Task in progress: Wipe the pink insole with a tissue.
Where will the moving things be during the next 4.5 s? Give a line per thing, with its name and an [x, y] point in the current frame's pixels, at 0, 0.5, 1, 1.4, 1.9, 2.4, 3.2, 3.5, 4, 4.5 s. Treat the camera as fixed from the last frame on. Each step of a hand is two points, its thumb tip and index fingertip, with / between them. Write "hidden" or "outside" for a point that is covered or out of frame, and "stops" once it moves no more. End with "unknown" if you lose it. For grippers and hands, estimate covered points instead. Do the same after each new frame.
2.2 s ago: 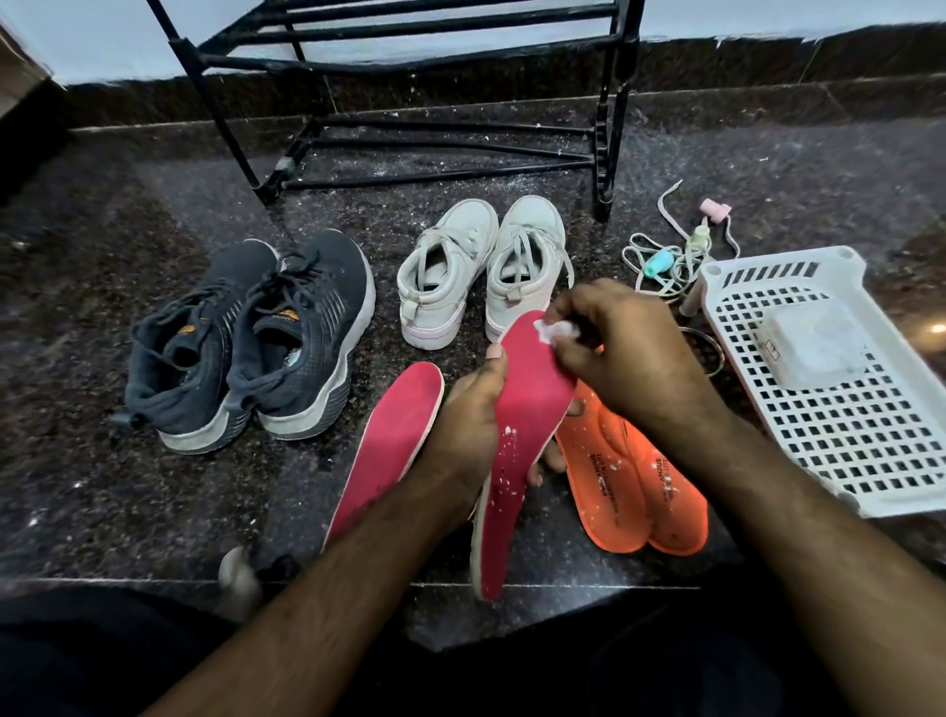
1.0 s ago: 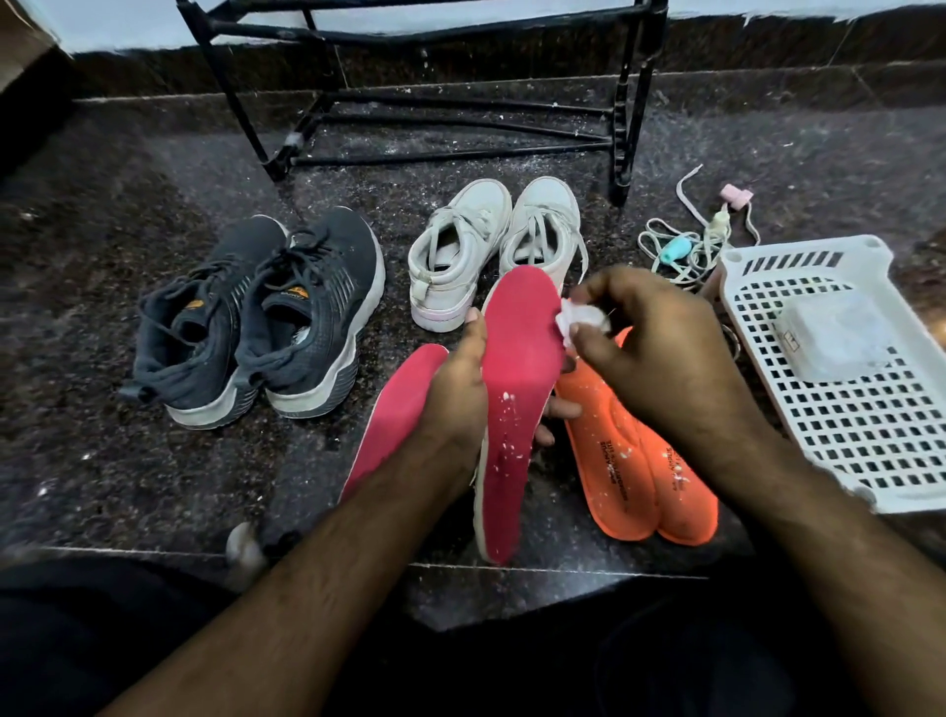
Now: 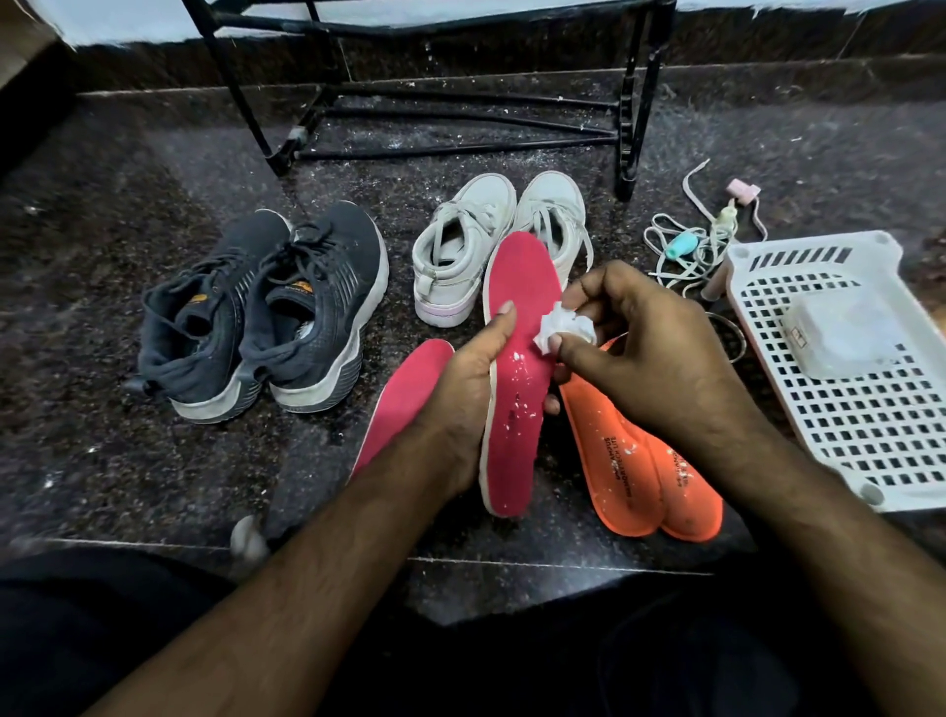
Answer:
crumpled white tissue: [565, 328] [562, 342] [527, 382] [533, 380] [557, 352] [527, 392] [559, 357] [531, 382] [564, 325] [550, 357]
left hand: [518, 306]/[572, 351] [522, 319]/[577, 336] [503, 332]/[565, 347] [501, 332]/[561, 341] [499, 312]/[575, 340] [490, 313]/[568, 365] [491, 310]/[578, 338] [491, 306]/[587, 347] [503, 308]/[583, 334] [502, 311]/[587, 354]
right hand: [552, 344]/[566, 310] [552, 354]/[548, 333] [513, 396]/[511, 376] [522, 393]/[520, 375] [548, 370]/[539, 347] [518, 408]/[508, 386] [553, 367]/[552, 352] [526, 391]/[519, 376] [554, 334]/[550, 308] [539, 355]/[533, 339]

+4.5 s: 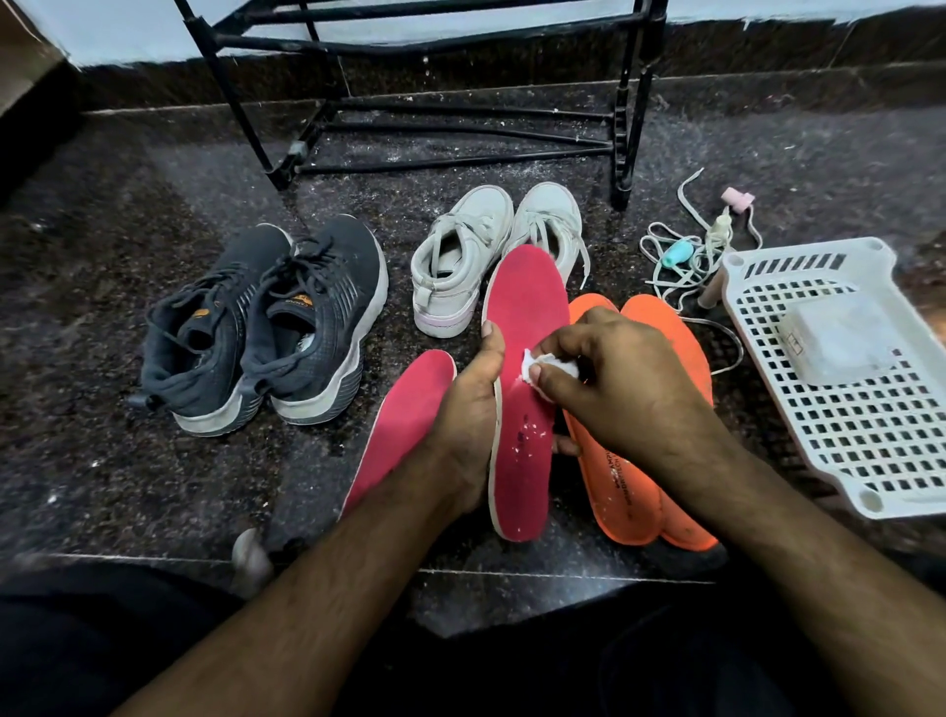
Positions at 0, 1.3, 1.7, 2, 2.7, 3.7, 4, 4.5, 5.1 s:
pink insole: [523, 384] [530, 383] [532, 385] [522, 382] [528, 389] [533, 391] [524, 390] [541, 391] [531, 390]
crumpled white tissue: [547, 368] [561, 356] [557, 362] [540, 393] [542, 394] [548, 381] [525, 397] [549, 351] [538, 373]
left hand: [499, 323]/[583, 364] [502, 323]/[583, 359] [503, 325]/[586, 365] [500, 322]/[586, 378] [503, 327]/[588, 388] [510, 332]/[590, 379] [503, 333]/[577, 378] [509, 336]/[585, 367] [503, 329]/[577, 366]
right hand: [536, 366]/[530, 350] [556, 355]/[548, 341] [553, 370]/[543, 355] [533, 404]/[529, 398] [537, 405]/[525, 403] [537, 384]/[529, 377] [514, 402]/[509, 399] [553, 366]/[539, 340] [564, 372]/[532, 354]

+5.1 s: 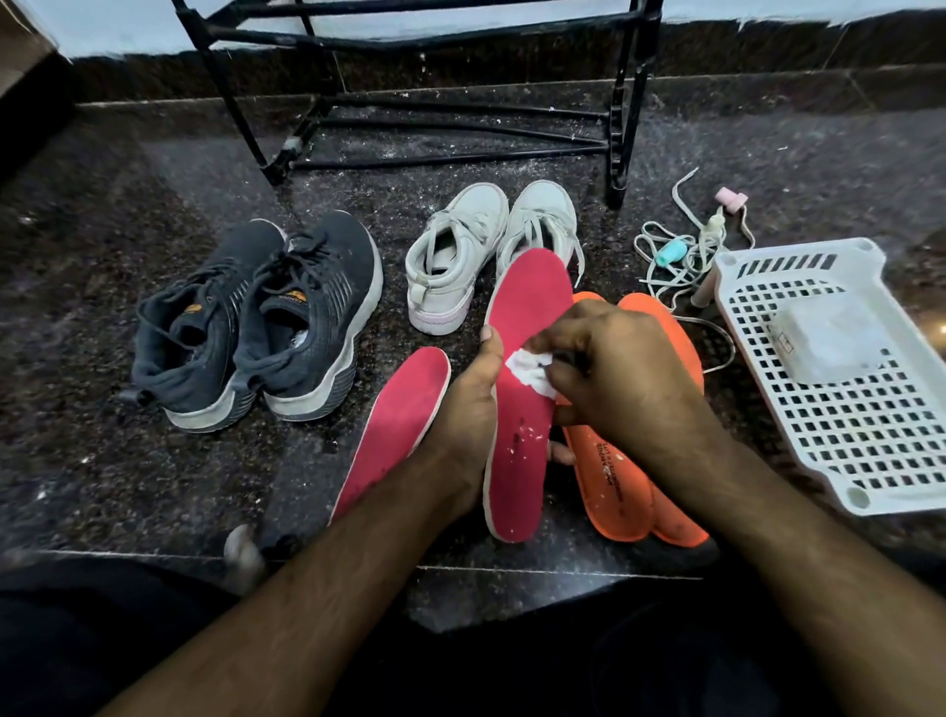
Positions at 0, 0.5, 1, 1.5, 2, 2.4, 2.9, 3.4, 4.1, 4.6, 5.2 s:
pink insole: [525, 387] [522, 385] [530, 392] [519, 392] [514, 391] [511, 384] [516, 372] [512, 363] [474, 326] stops
crumpled white tissue: [532, 370] [522, 368] [549, 331] [518, 364] [517, 384] [523, 396] [558, 348] [565, 372] [510, 413] [507, 400] [514, 411]
left hand: [497, 326]/[571, 363] [492, 325]/[564, 355] [503, 326]/[580, 357] [500, 327]/[570, 370] [492, 325]/[560, 371] [487, 317]/[560, 350] [513, 319]/[570, 350] [505, 318]/[553, 359] [461, 287]/[527, 326] [439, 280]/[513, 318] [445, 283]/[521, 321]
right hand: [558, 369]/[526, 351] [535, 363]/[522, 351] [546, 344]/[545, 327] [518, 397]/[511, 388] [519, 410]/[504, 401] [518, 400]/[512, 399] [553, 336]/[553, 337] [550, 383]/[542, 372] [494, 418]/[483, 412] [492, 405]/[481, 393] [493, 418]/[477, 406]

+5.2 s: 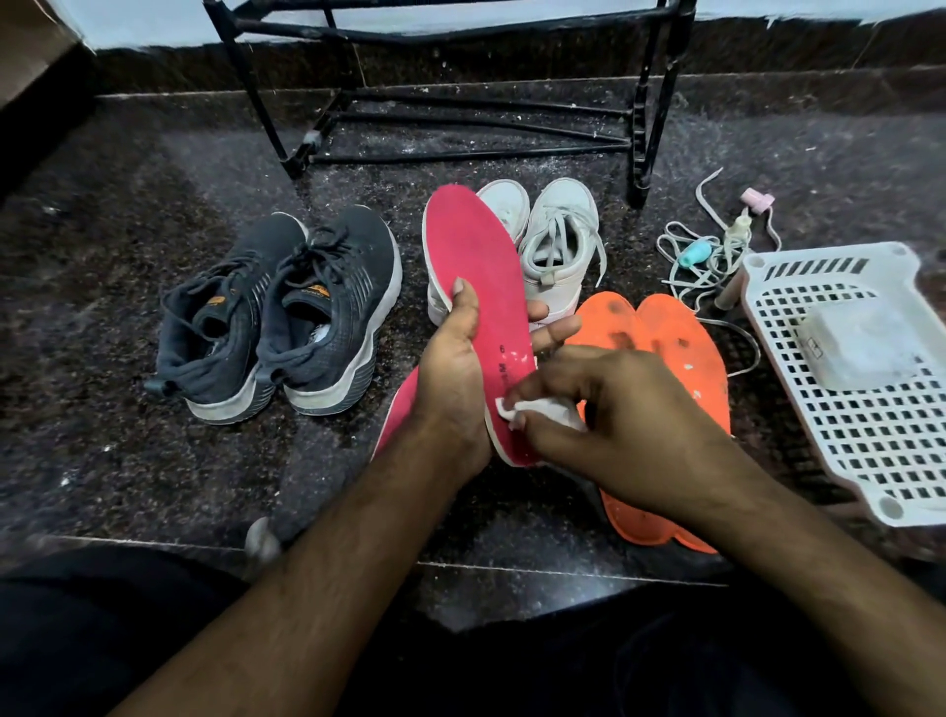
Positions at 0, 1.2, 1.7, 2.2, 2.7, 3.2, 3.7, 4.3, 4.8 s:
pink insole: [495, 322] [519, 321] [518, 325] [518, 323] [517, 327] [520, 327] [514, 329] [525, 334] [533, 330]
crumpled white tissue: [542, 411] [561, 361] [571, 353] [556, 370] [570, 386] [563, 362] [552, 392] [551, 393] [579, 361]
left hand: [472, 280]/[548, 320] [508, 274]/[551, 319] [505, 281]/[535, 308] [500, 281]/[537, 311] [502, 290]/[536, 323] [499, 286]/[538, 316] [496, 292]/[538, 326] [515, 299]/[549, 332] [524, 294]/[545, 317]
right hand: [522, 418]/[505, 405] [537, 368]/[540, 356] [549, 352]/[549, 338] [549, 358]/[542, 352] [553, 392]/[546, 383] [547, 374]/[535, 359] [534, 401]/[518, 389] [532, 400]/[523, 389] [556, 368]/[550, 353]

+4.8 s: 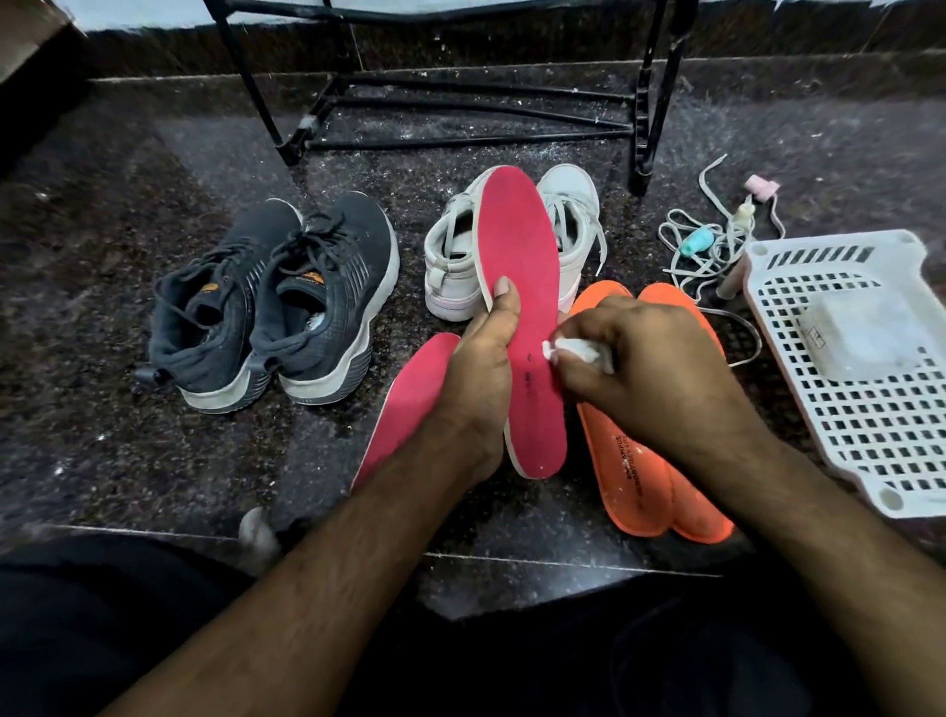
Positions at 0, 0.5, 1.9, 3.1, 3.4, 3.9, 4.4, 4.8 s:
pink insole: [531, 319] [520, 321] [532, 326] [524, 324] [517, 324] [470, 296] [500, 275] [484, 265]
crumpled white tissue: [576, 350] [542, 377] [566, 365] [539, 398] [534, 409] [543, 381] [548, 363] [548, 354]
left hand: [521, 282]/[543, 307] [505, 283]/[539, 316] [536, 282]/[558, 323] [507, 281]/[545, 313] [492, 280]/[558, 331] [435, 254]/[523, 289] [495, 266]/[565, 304] [477, 262]/[531, 291]
right hand: [553, 357]/[547, 342] [526, 387]/[514, 376] [543, 372]/[539, 363] [524, 404]/[523, 401] [522, 415]/[518, 413] [523, 391]/[518, 375] [524, 377]/[525, 356] [524, 364]/[522, 344]

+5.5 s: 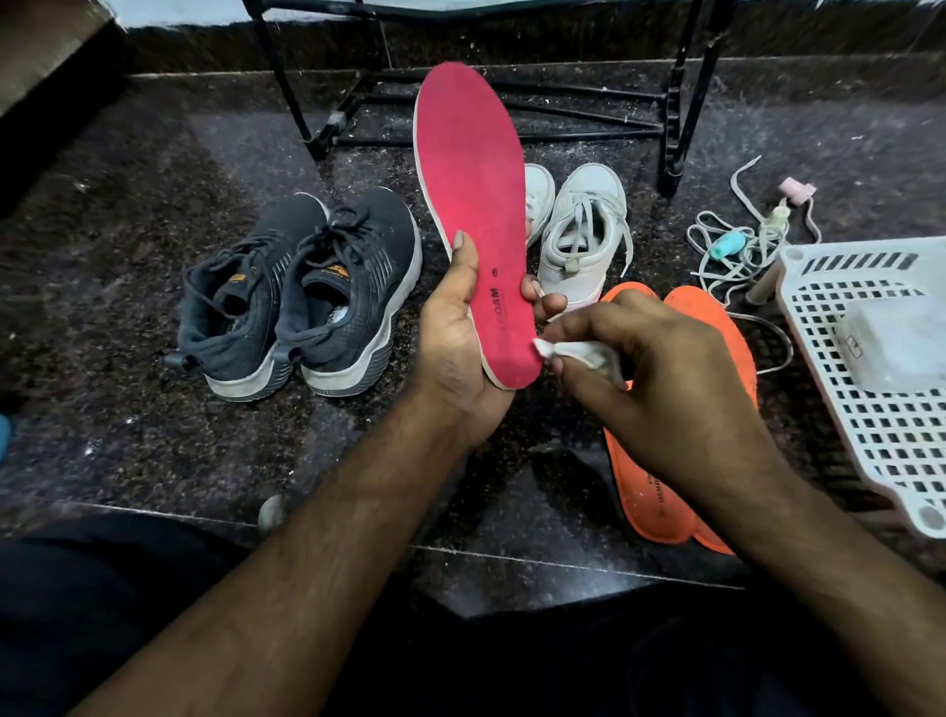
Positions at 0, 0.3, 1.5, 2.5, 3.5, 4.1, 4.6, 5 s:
pink insole: [486, 229] [486, 230] [527, 260] [518, 265] [515, 274] [493, 277] [481, 286] [518, 287]
crumpled white tissue: [578, 353] [566, 363] [552, 352] [543, 314] [523, 330] [516, 403] [495, 386] [520, 336]
left hand: [469, 235]/[533, 249] [470, 235]/[534, 251] [493, 255]/[570, 295] [495, 254]/[570, 282] [502, 251]/[567, 289] [482, 253]/[543, 310] [467, 265]/[526, 308] [512, 278]/[568, 322]
right hand: [555, 365]/[546, 338] [542, 373]/[529, 352] [563, 368]/[533, 352] [581, 342]/[545, 317] [572, 362]/[519, 333] [552, 407]/[513, 401] [525, 409]/[481, 389] [544, 367]/[504, 304]

